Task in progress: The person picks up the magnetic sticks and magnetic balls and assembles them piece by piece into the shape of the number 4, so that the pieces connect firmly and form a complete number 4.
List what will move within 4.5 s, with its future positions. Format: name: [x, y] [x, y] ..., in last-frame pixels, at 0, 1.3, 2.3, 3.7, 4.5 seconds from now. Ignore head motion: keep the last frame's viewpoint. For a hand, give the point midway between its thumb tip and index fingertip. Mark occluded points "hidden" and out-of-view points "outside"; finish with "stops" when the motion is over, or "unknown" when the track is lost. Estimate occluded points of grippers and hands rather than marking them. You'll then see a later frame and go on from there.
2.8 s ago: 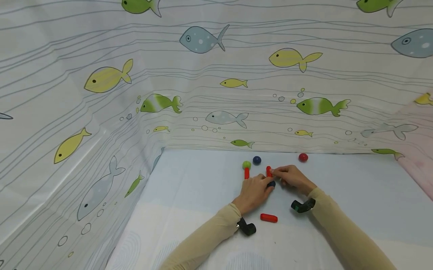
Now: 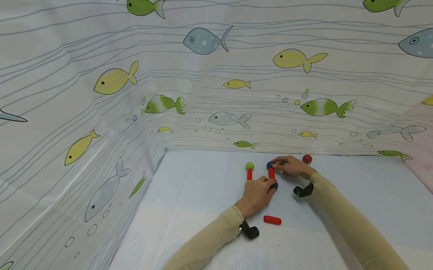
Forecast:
red magnetic stick: [273, 220] [273, 220] [273, 220] [273, 218] [276, 209]
left hand: [272, 187] [273, 186] [251, 174] [249, 185] [248, 185]
right hand: [269, 166] [269, 165] [286, 187] [272, 223] [276, 215]

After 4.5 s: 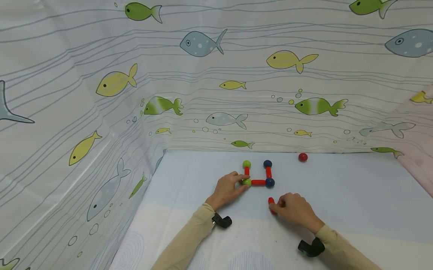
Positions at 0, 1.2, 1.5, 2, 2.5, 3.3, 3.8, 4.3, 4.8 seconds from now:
red magnetic stick: [273, 205] [270, 195] stops
red magnetic ball: [303, 157] [303, 157] [303, 157] [303, 157] [303, 157] [303, 157] [303, 157] [301, 159] [298, 172]
right hand: [272, 212] [269, 200] [270, 198] [269, 198] [269, 197] [313, 154] [304, 154] [300, 161] [296, 174]

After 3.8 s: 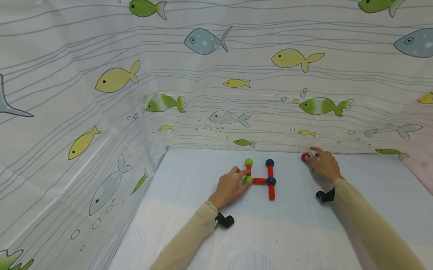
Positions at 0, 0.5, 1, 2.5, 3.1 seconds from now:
red magnetic ball: [306, 157] [304, 159] [300, 172] [274, 204] [272, 202]
right hand: [307, 154] [302, 161] [298, 174] [271, 207] [269, 203]

